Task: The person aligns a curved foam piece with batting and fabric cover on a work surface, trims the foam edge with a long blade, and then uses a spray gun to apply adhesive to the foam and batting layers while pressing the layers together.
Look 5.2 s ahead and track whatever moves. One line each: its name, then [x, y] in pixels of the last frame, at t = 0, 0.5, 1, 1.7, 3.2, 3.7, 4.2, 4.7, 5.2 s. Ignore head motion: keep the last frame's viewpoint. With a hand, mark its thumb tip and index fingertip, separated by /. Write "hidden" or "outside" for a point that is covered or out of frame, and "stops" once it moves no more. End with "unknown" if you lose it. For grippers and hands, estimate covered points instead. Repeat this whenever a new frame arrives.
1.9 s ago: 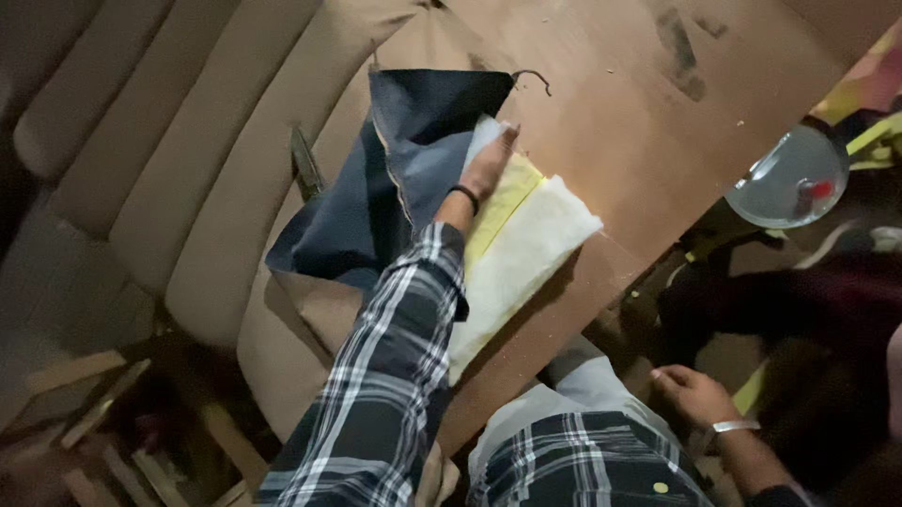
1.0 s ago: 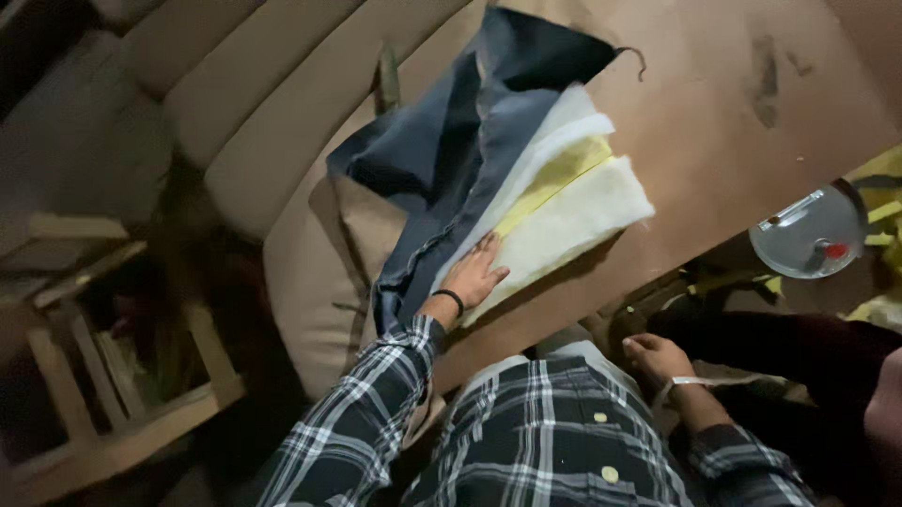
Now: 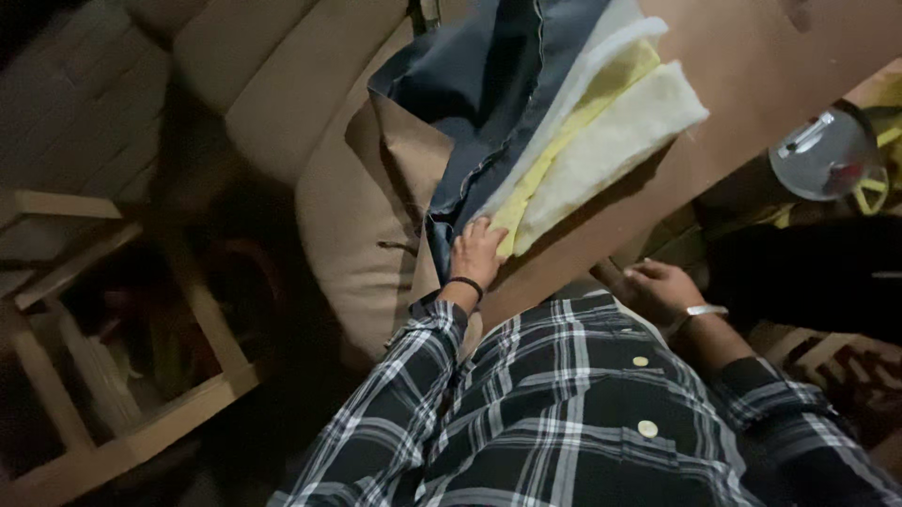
left hand: [502, 261]/[505, 235] [474, 260]/[488, 244] [479, 272]/[489, 256] [532, 258]/[536, 249] [772, 59]/[769, 56] [722, 74]/[713, 71] [776, 100]/[773, 93] [848, 98]/[844, 90] outside
right hand: [629, 274]/[628, 273] [593, 282]/[590, 279] [590, 288]/[585, 288] [653, 269]/[642, 262] outside/[896, 114] outside/[892, 20] outside outside outside

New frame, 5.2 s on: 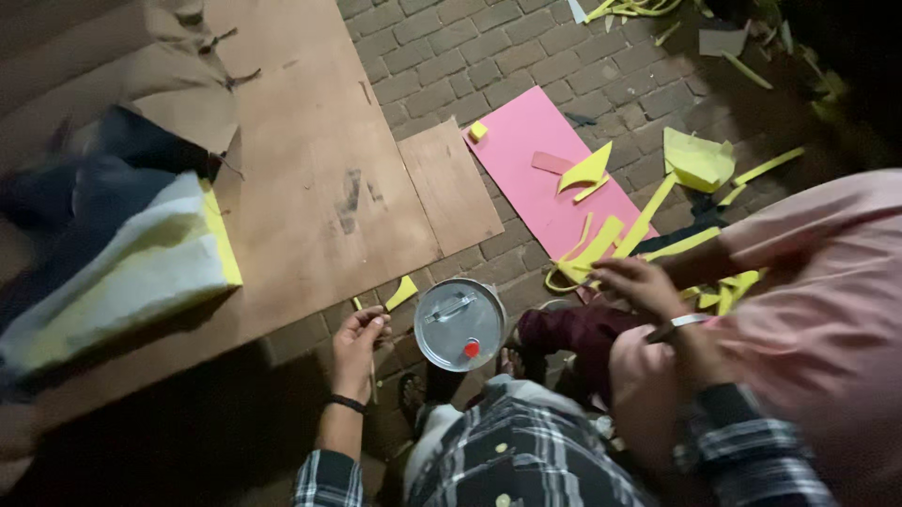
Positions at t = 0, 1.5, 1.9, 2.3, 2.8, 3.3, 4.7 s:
left hand: [379, 320]/[381, 311] outside outside outside outside outside outside
right hand: [600, 273]/[593, 265] [840, 25]/[833, 27] outside outside outside outside outside

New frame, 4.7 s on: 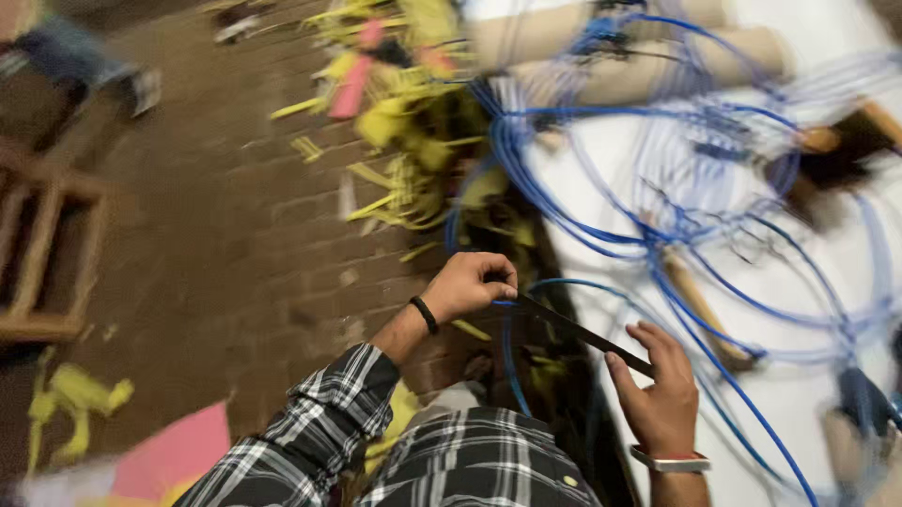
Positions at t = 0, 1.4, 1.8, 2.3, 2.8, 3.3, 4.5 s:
long metal hacksaw blade: [581, 334] [23, 245] outside outside outside outside outside
left hand: [509, 292]/[508, 287] outside outside outside outside outside outside
right hand: [612, 355]/[629, 332] [115, 254]/[122, 260] outside outside outside outside outside

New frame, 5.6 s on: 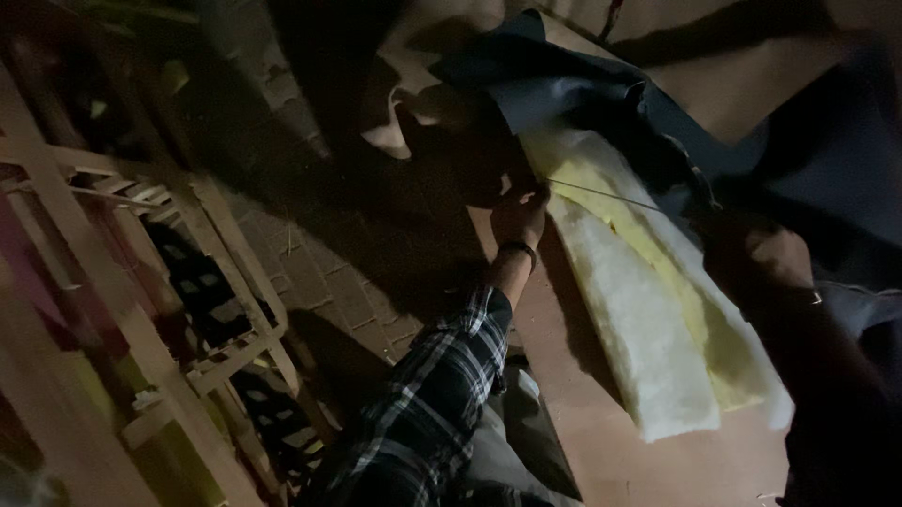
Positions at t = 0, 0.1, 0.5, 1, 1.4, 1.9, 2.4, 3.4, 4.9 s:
long metal hacksaw blade: [620, 199] [622, 200] [618, 201] [634, 220] [645, 219] [635, 222] [659, 259] [659, 272] [664, 374]
left hand: [548, 181]/[537, 185] [546, 183]/[538, 186] [542, 192]/[533, 194] [538, 202]/[533, 206] [550, 199]/[536, 209] [540, 207]/[526, 221] [591, 208]/[610, 192] [597, 190]/[611, 163] [574, 187]/[588, 147]
right hand: [718, 230]/[717, 222] [717, 227]/[714, 220] [702, 235]/[699, 228] [708, 257]/[704, 246] [716, 251]/[709, 240] [734, 275]/[724, 261] [737, 316]/[728, 302] [720, 337]/[713, 323] [664, 471]/[664, 460]

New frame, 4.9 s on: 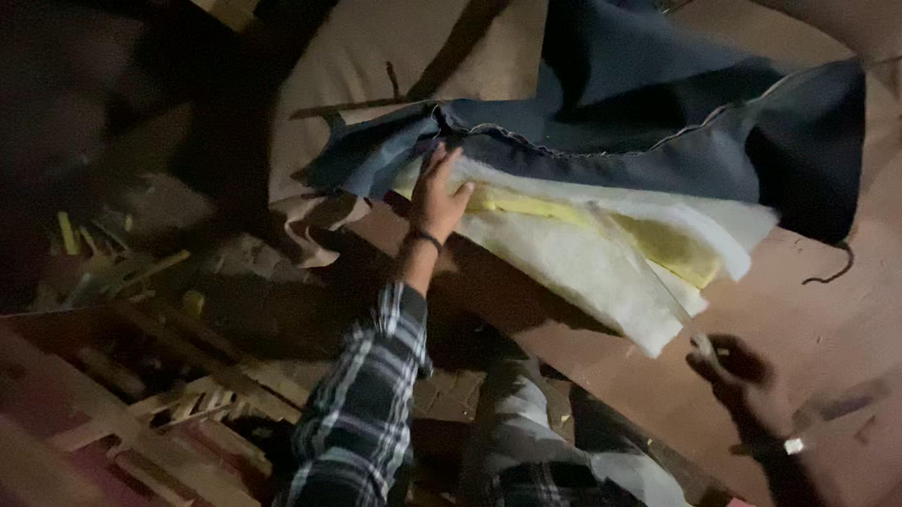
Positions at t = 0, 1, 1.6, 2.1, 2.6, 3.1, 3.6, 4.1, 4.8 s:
long metal hacksaw blade: [651, 276] [719, 348] [698, 367] [696, 365] [704, 364] [699, 374] [719, 390] [736, 411] [744, 410]
left hand: [468, 183]/[457, 150] [561, 226]/[563, 222] [588, 204]/[589, 200] [603, 242]/[613, 240] [609, 236]/[619, 222] [626, 243]/[628, 245] [650, 282]/[665, 276] [663, 257]/[659, 247] [682, 251]/[678, 251]
right hand: [704, 359]/[704, 350] [696, 440]/[683, 428] [678, 458]/[665, 443] [684, 461]/[669, 445] [688, 459]/[672, 443] [701, 475]/[681, 461] [718, 491]/[698, 477] outside/[718, 504] outside

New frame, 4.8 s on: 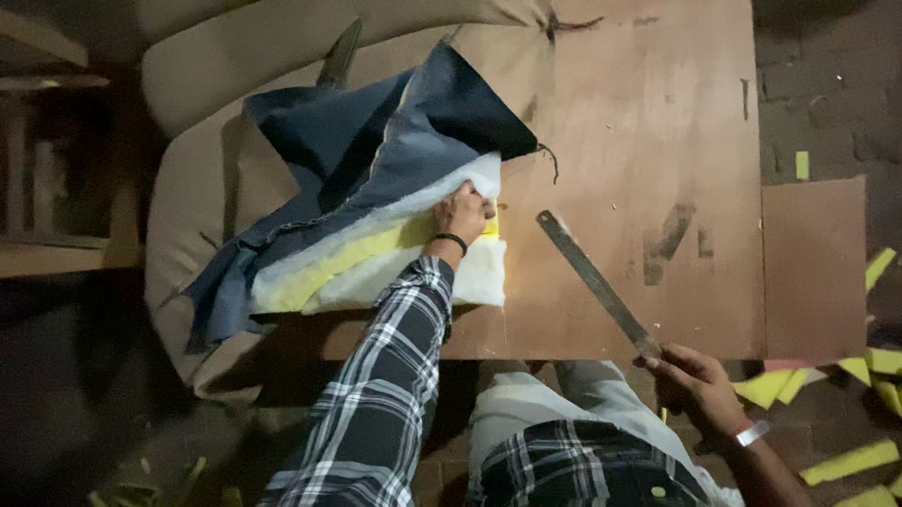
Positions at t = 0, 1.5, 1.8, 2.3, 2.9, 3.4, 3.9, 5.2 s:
long metal hacksaw blade: [598, 283] [449, 226] [366, 235] [360, 236] [397, 218] [462, 209] [507, 210] [543, 202]
left hand: [485, 200]/[485, 202] [347, 337]/[329, 323] [327, 299]/[308, 277] [329, 306]/[319, 282] [325, 307]/[301, 282] [340, 300]/[321, 276] [368, 297]/[357, 272] [455, 270]/[453, 242]
right hand: [653, 360]/[640, 364] [526, 217]/[520, 216] [418, 206]/[410, 208] [403, 199]/[394, 199] [452, 194]/[440, 195] [527, 195]/[516, 196] [584, 206]/[564, 202] [613, 238]/[608, 237]

